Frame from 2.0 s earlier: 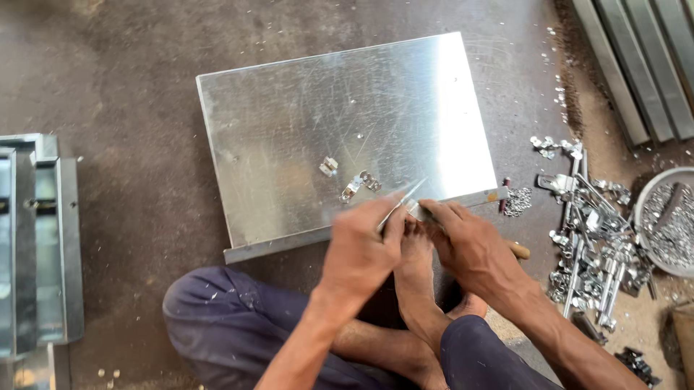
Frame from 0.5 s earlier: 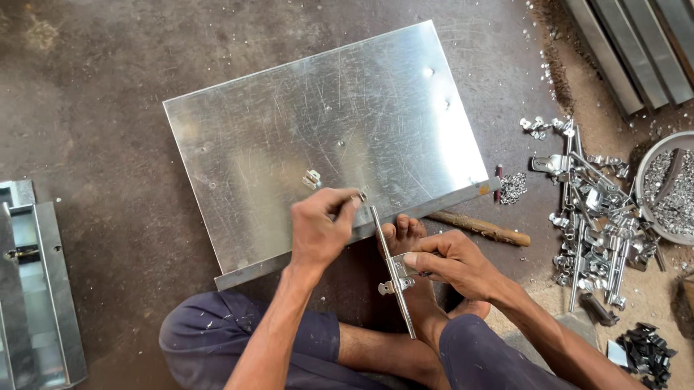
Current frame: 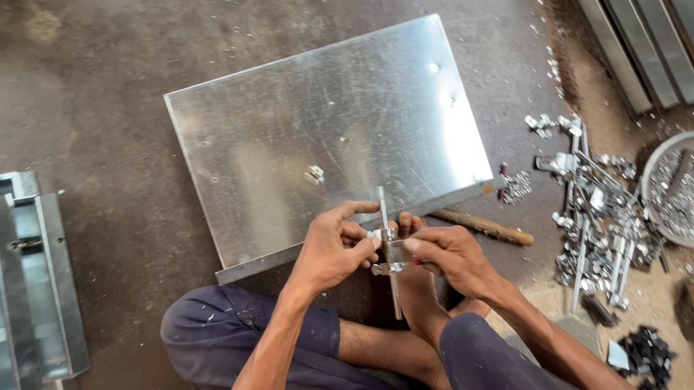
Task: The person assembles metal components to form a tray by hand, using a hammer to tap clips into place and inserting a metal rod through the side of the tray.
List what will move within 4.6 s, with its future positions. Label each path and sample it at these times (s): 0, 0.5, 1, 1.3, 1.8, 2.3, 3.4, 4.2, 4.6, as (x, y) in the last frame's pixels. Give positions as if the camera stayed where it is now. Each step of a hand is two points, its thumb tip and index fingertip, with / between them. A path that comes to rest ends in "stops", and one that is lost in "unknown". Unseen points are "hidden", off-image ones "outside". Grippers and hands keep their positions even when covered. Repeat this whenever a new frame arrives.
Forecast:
steel latch rod with hasp: (390, 252) (397, 181) (367, 201) (354, 198) (356, 208) (350, 212) (357, 208) stops
small steel saddle clip: (383, 235) (409, 171) (369, 184) (346, 185) (346, 191) (336, 162) stops
small steel saddle clip: (388, 268) (376, 195) (359, 222) (355, 220) (356, 221) (350, 222) (353, 225) (348, 227) (342, 227)
short red pencil: (502, 181) (502, 181) (502, 181) (502, 181) (502, 181) (502, 181) (499, 181) (377, 223) (359, 233)
left hand: (369, 232)/(368, 208) (365, 214)/(364, 202) (347, 257)/(341, 242) (349, 231)/(347, 219) (352, 191)/(336, 183) (341, 158)/(320, 149) (361, 228)/(340, 149) stops
right hand: (414, 243)/(410, 259) (422, 207)/(405, 204) (396, 207)/(385, 199) (380, 213)/(367, 189) (399, 206)/(366, 195) (395, 209)/(366, 195) (500, 160)/(499, 149) (373, 232)/(370, 218) (355, 240)/(349, 225)

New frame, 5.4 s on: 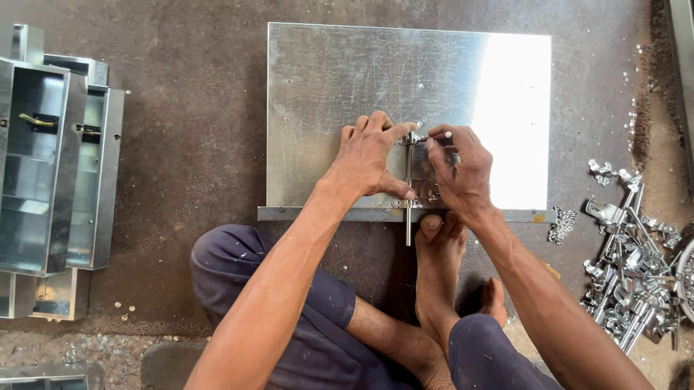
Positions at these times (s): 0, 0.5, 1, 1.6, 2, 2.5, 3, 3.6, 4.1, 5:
steel latch rod with hasp: (409, 187) (408, 186) (408, 187) (414, 188) (406, 185) (406, 186) (406, 186) (406, 186) (419, 179) (402, 224)
small steel saddle clip: (410, 139) (407, 137) (409, 138) (417, 138) (412, 136) (412, 136) (412, 136) (412, 136) (431, 142) (423, 203)
small steel saddle clip: (409, 204) (405, 202) (406, 202) (417, 202) (366, 272) stops
short red pencil: (436, 138) (420, 141) (437, 142) (477, 196) (421, 209) (478, 206) (465, 204) (466, 190) (528, 234) (540, 238)
left hand: (407, 207)/(412, 126) (407, 208)/(412, 125) (410, 207)/(412, 125) (417, 207)/(421, 123) (395, 159)/(394, 149) (436, 204)/(439, 185) (435, 203)/(436, 185) (432, 202)/(436, 186) (414, 170)/(420, 128) (413, 204)/(422, 168)
right hand: (430, 140)/(434, 131) (415, 145)/(417, 135) (431, 144)/(431, 135) (481, 193)/(465, 197) (426, 222)/(419, 211) (471, 213)/(476, 200) (454, 213)/(457, 198) (456, 198)/(457, 186) (524, 249)/(532, 235) (571, 239)/(573, 241)

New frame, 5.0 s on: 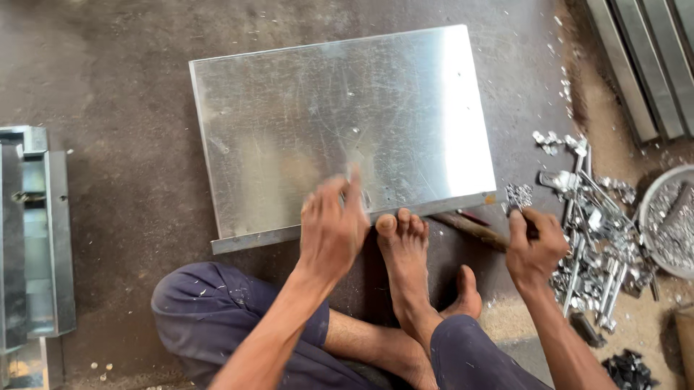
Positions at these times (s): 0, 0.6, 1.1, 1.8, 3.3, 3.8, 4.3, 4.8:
shiny sheet-metal tray: (343, 135) (340, 148) (352, 118) (345, 103) (354, 108) stops
steel latch rod with hasp: (342, 232) (332, 261) stops
small steel saddle clip: (348, 209) (343, 241) stops
wooden-handled ball-peen hammer: (475, 230) (475, 230) (475, 230) (475, 230) (449, 226) (490, 242) (451, 223) (466, 219)
left hand: (355, 209)/(351, 174) (301, 229)/(312, 233) (298, 181)/(309, 183) (315, 189)/(323, 192) (362, 170)/(362, 157) (361, 174)/(360, 161) (374, 167)/(376, 155) (373, 162)/(372, 155)
right hand: (514, 210)/(517, 211) (472, 180)/(470, 188) (486, 150)/(482, 158) (479, 147)/(473, 157) (486, 277)/(479, 266) (497, 272)/(486, 274) (486, 271)/(489, 280) (483, 266)/(484, 259)

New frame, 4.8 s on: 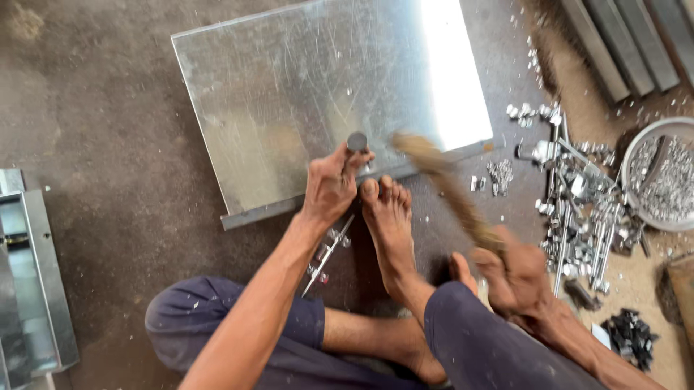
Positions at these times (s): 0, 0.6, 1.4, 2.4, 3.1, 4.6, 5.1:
wooden-handled ball-peen hammer: (455, 198) (469, 174) (480, 168) (472, 180) (378, 164) (440, 119) (471, 125)
round-headed steel punch: (356, 149) (384, 126) (389, 132) (177, 163) (222, 138) (344, 100) (345, 96)
left hand: (361, 153)/(359, 146) (388, 134)/(386, 113) (380, 143)/(383, 120) (184, 147)/(178, 147) (237, 134)/(243, 127) (352, 110)/(351, 99) (346, 108)/(345, 98)
right hand: (479, 247)/(479, 241) (496, 236)/(505, 255) (497, 235)/(503, 251) (486, 226)/(494, 245) (407, 203)/(422, 215) (467, 190)/(472, 210) (458, 189)/(452, 196)

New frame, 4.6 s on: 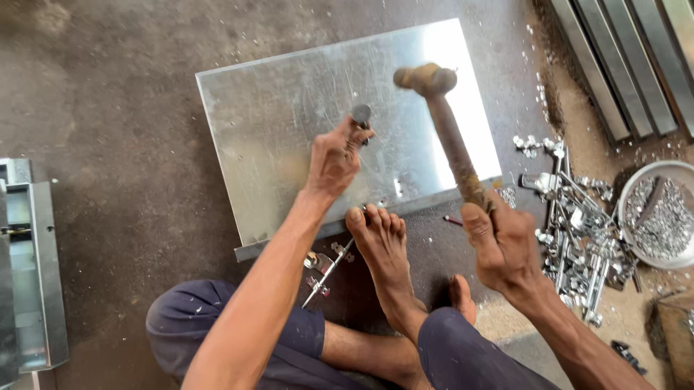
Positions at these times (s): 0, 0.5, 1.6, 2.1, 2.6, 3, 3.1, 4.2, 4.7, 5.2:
steel latch rod with hasp: (329, 272) (329, 272) (329, 272) (324, 274) (307, 261) stops
small steel saddle clip: (318, 286) (318, 286) (318, 286) (310, 290) (278, 273) (402, 213) (396, 214) hidden (378, 240) (354, 245)
wooden-handled ball-peen hammer: (453, 146) (485, 153) (492, 283) stops
round-headed steel punch: (361, 121) (362, 118) (357, 263) stops
left hand: (368, 132)/(367, 121) (361, 129)/(361, 120) (336, 311)/(324, 266) (313, 293)/(309, 278) (278, 282)/(274, 275) (403, 232)/(403, 218) (397, 235)/(396, 218) (391, 228)/(389, 221) (381, 254)/(381, 246) (357, 261)/(357, 249)
right hand: (477, 215)/(479, 234) (468, 213)/(460, 220) (502, 231)/(502, 223) (502, 202)/(501, 192) (502, 204)/(501, 200) (420, 239)/(421, 230) (410, 234)/(413, 226) (440, 196)/(452, 190) (410, 220)/(408, 209) (396, 215)/(394, 202)

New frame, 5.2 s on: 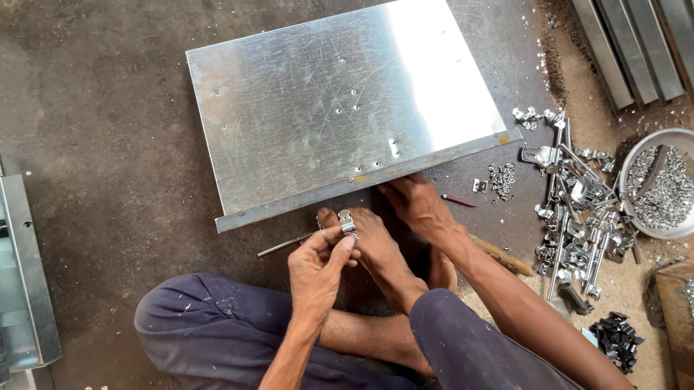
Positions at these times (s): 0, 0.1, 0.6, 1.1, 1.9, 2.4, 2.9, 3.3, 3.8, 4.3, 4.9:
shiny sheet-metal tray: (345, 110) (345, 110) (345, 110) (345, 110) (345, 110) (345, 110) (345, 110) (333, 118) (324, 60) (288, 127) (225, 109)
small steel saddle clip: (347, 224) (353, 223) (359, 210) (378, 213) (383, 193) (359, 168) (360, 163) hidden hidden hidden hidden
dark metal anvil block: hidden hidden hidden hidden hidden hidden hidden hidden hidden (353, 178) (320, 164)
left hand: (350, 240)/(350, 228) (356, 237)/(356, 226) (363, 226)/(363, 213) (371, 231)/(372, 217) (370, 202)/(373, 188) (348, 167)/(349, 159) (351, 170)/(356, 160) (261, 205)/(258, 191) (372, 167)/(377, 149) (308, 163)/(322, 160) (267, 133)/(273, 142)
right hand: (389, 193)/(387, 180) (390, 191)/(381, 178) (374, 224)/(376, 218) (388, 214)/(382, 206) (397, 189)/(397, 171) (376, 161)/(370, 153) (377, 163)/(363, 139) (365, 203)/(361, 180) (405, 119)/(388, 120) (367, 174)/(370, 164) (327, 132)/(333, 131)

